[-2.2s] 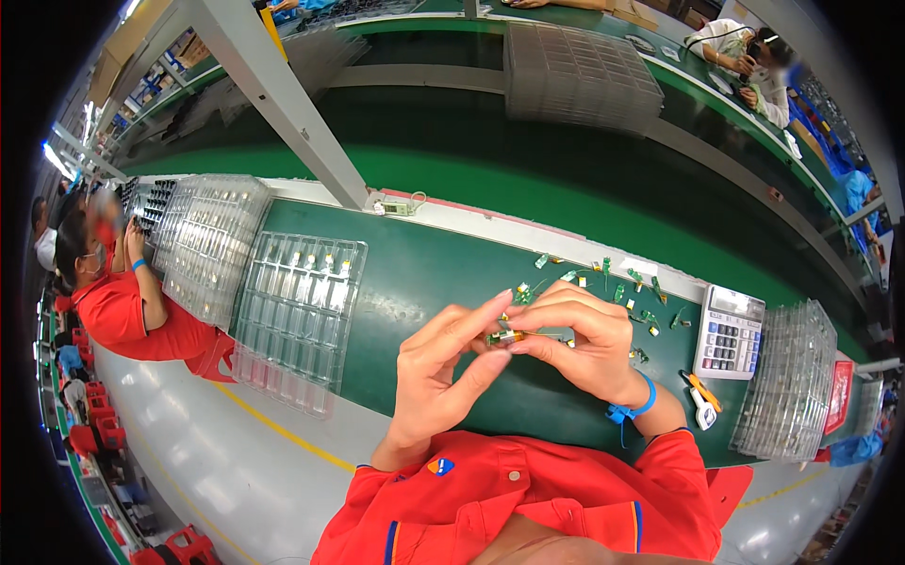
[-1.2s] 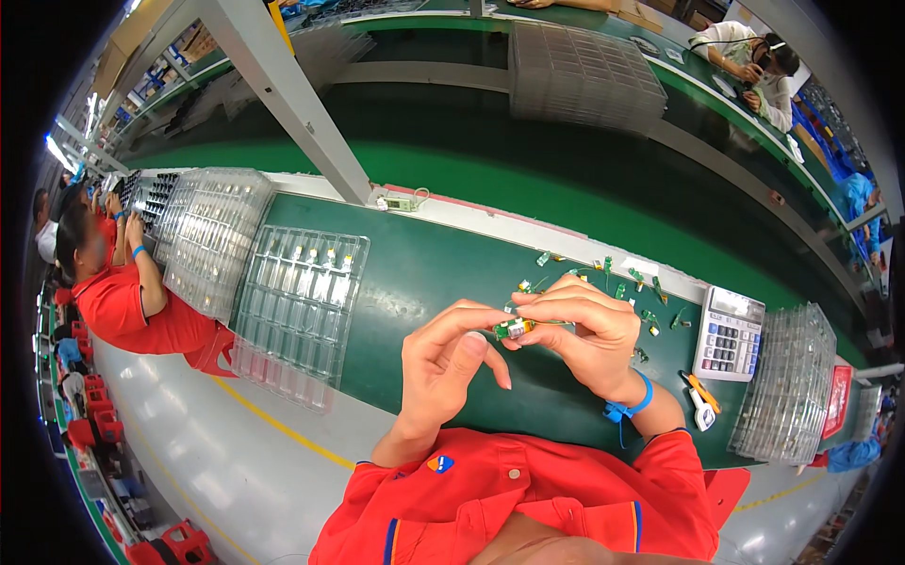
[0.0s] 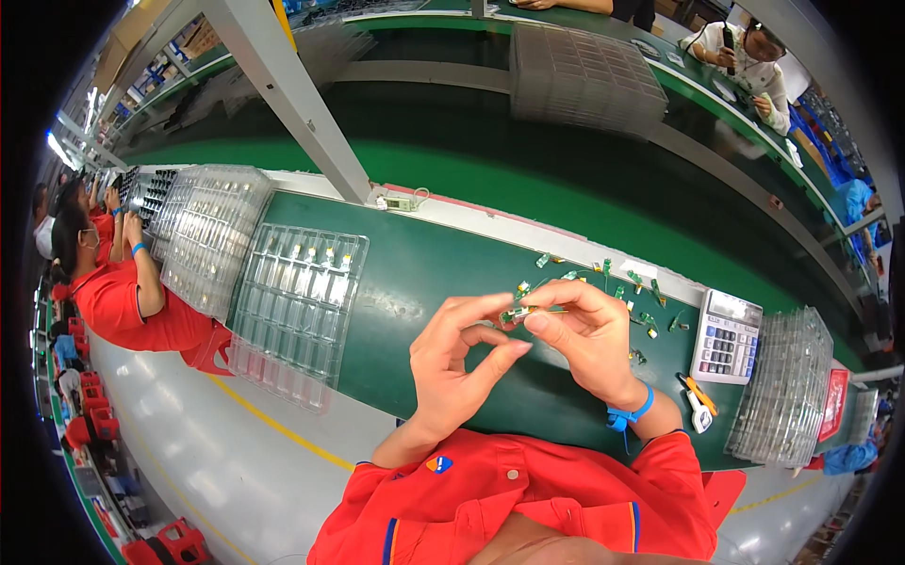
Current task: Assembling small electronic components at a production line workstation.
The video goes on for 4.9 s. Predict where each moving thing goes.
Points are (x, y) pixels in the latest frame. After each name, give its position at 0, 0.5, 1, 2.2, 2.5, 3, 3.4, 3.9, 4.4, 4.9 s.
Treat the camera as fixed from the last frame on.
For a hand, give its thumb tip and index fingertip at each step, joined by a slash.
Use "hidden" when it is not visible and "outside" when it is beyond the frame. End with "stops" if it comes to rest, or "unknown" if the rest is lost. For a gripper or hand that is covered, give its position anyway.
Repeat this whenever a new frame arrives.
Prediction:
small green circuit board with wire: (507, 311) (507, 311) (507, 311) (507, 311) (495, 306) (472, 291) (470, 297) (473, 296) (478, 297) (488, 285)
left hand: (523, 341)/(510, 305) (510, 330)/(506, 311) (503, 328)/(501, 311) (429, 313)/(421, 299) (477, 314)/(475, 307) (464, 301)/(472, 288) (465, 302)/(475, 293) (468, 304)/(475, 292) (471, 304)/(478, 293) (482, 302)/(490, 282)
right hand: (531, 323)/(527, 299) (526, 320)/(515, 308) (515, 319)/(507, 301) (527, 305)/(522, 288) (534, 300)/(528, 288) (499, 306)/(496, 293) (506, 313)/(492, 304) (503, 320)/(497, 306) (506, 320)/(503, 307) (508, 309)/(513, 301)

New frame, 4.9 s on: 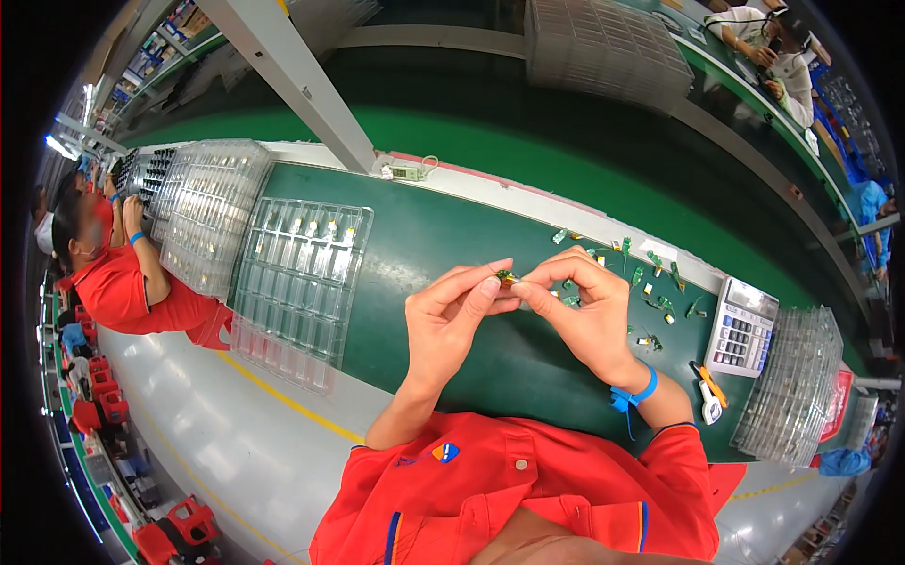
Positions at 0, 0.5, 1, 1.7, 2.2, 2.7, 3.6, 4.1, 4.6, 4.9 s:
small green circuit board with wire: (506, 278) (509, 283) (504, 284) (503, 283) (502, 295) (500, 300) (499, 298) (497, 306) (499, 294) (500, 289)
left hand: (495, 284)/(504, 262) (500, 291)/(505, 270) (488, 289)/(491, 270) (485, 286)/(486, 273) (483, 295)/(494, 275) (486, 303)/(498, 285) (503, 305)/(507, 287) (494, 311)/(501, 298) (484, 301)/(490, 281) (480, 292)/(488, 273)
right hand: (523, 292)/(529, 283) (521, 299)/(530, 288) (512, 297)/(525, 281) (515, 295)/(521, 278) (510, 312)/(525, 288) (508, 322)/(525, 302) (513, 316)/(518, 294) (509, 326)/(516, 308) (511, 312)/(513, 290) (516, 316)/(515, 289)

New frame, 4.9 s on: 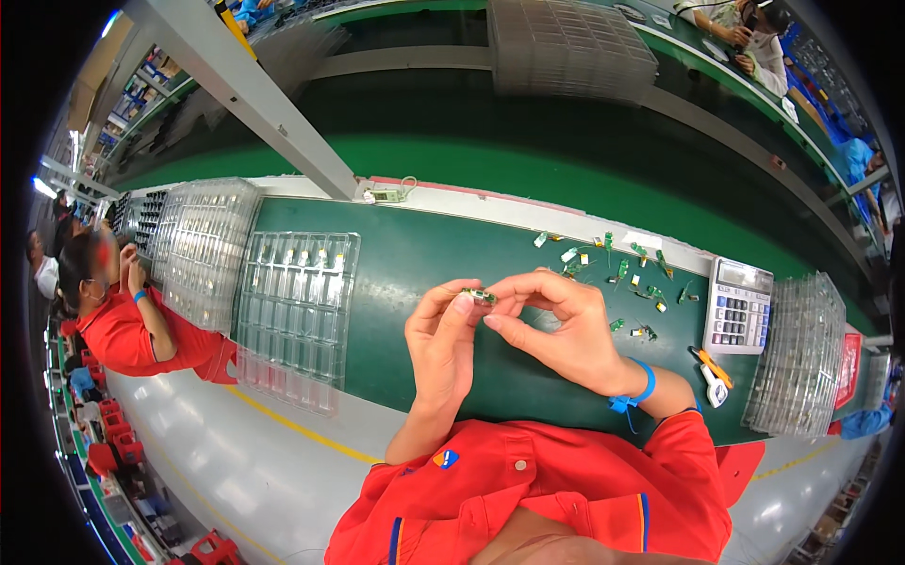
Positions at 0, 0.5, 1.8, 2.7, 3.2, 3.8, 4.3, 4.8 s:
small green circuit board with wire: (481, 297) (468, 296) (272, 290) hidden hidden hidden hidden hidden
small green circuit board with wire: hidden hidden (546, 230) (502, 274) (491, 307) (479, 287) (477, 291) (482, 296)
left hand: (462, 302)/(468, 283) (456, 300)/(458, 285) (272, 295)/(269, 287) (486, 280)/(488, 270) (476, 311)/(480, 299) (467, 297)/(472, 279) stops
right hand: (498, 321)/(494, 295) (489, 306)/(494, 290) (554, 229)/(553, 222) (511, 286)/(512, 270) (505, 302)/(511, 294) (507, 294)/(502, 283) (509, 307)/(499, 297) (516, 314)/(499, 293)

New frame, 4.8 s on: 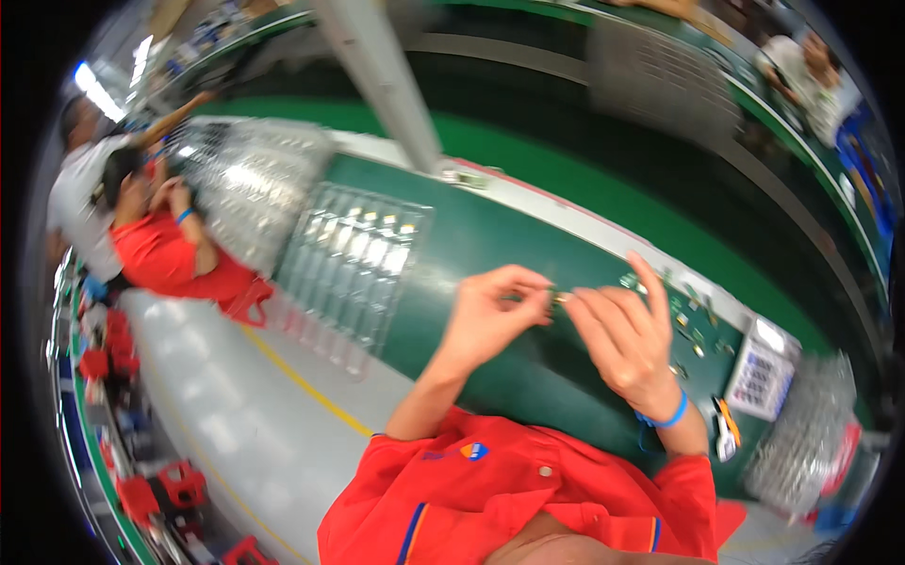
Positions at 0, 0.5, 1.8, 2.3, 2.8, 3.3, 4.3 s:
small green circuit board with wire: (557, 298) (563, 308) (567, 305) (566, 303) (574, 307) (572, 316) (562, 327)
left hand: (543, 293)/(547, 285) (558, 290)/(562, 289) (552, 304)/(557, 290) (558, 312)/(559, 293) (556, 307)/(552, 290) (557, 317)/(550, 309) (548, 329)/(534, 323)
right hand: (587, 322)/(579, 298) (590, 322)/(579, 309) (578, 319)/(589, 310) (576, 317)/(584, 306) (572, 323)/(588, 300) (574, 326)/(584, 303) (565, 337)/(573, 316)

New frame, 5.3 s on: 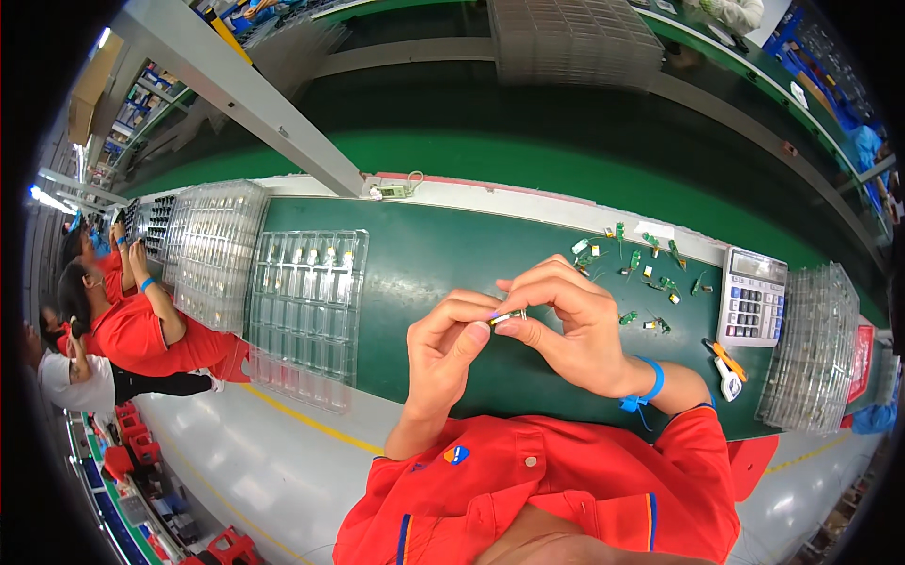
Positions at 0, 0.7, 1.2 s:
small green circuit board with wire: (506, 316) (289, 304) (278, 283)
left hand: (482, 326)/(492, 320) (282, 311)/(286, 315) (272, 284)/(268, 283)
right hand: (500, 332)/(505, 308) (577, 252)/(581, 230) (567, 257)/(571, 250)

